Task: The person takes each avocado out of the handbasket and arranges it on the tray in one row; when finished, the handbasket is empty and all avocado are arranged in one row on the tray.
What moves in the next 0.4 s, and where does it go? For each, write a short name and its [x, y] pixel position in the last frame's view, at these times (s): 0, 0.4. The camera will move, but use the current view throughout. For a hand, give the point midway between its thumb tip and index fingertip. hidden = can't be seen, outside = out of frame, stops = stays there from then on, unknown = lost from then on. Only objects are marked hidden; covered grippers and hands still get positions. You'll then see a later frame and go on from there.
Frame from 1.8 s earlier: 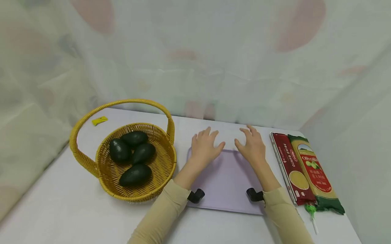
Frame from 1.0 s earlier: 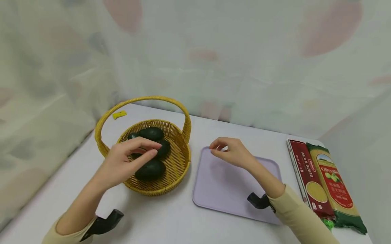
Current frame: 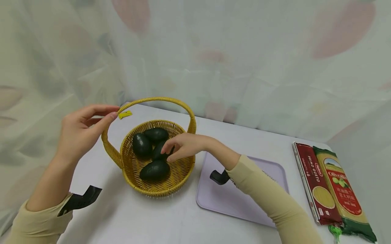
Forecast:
right hand: [161, 158] [153, 163]

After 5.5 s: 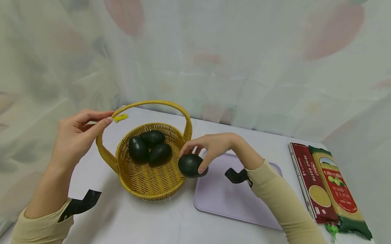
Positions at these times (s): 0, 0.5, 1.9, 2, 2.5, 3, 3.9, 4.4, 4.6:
dark green avocado: [192, 166] [204, 167] [212, 163] stops
right hand: [185, 166] [198, 166] [209, 157] [209, 157] [210, 156] [212, 155] [209, 152] [193, 152] [187, 151]

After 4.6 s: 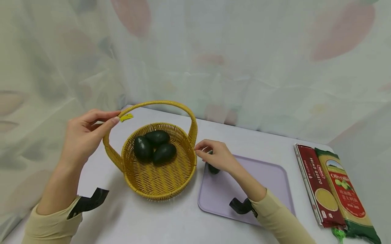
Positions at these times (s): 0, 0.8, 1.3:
right hand: [192, 152] [165, 154] [160, 149]

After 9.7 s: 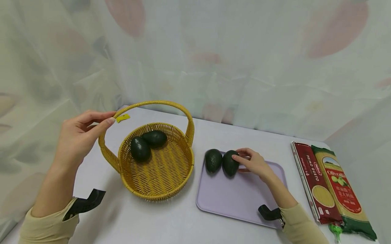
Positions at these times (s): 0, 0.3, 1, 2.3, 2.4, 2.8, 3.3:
right hand: [230, 155] [233, 152] [221, 146] [170, 154] [166, 154] [155, 155] [142, 150]

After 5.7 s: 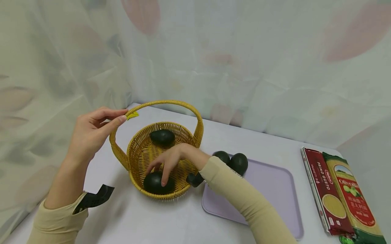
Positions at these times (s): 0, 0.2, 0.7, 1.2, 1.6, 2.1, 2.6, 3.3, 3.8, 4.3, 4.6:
dark green avocado: [159, 183] [159, 182] [159, 183] [161, 181] [167, 177] [182, 171] [198, 168] [222, 168] [240, 173] [252, 174] [256, 174]
right hand: [148, 181] [147, 184] [148, 185] [150, 184] [155, 179] [171, 172] [188, 168] [213, 168] [232, 172] [246, 170] [250, 169]

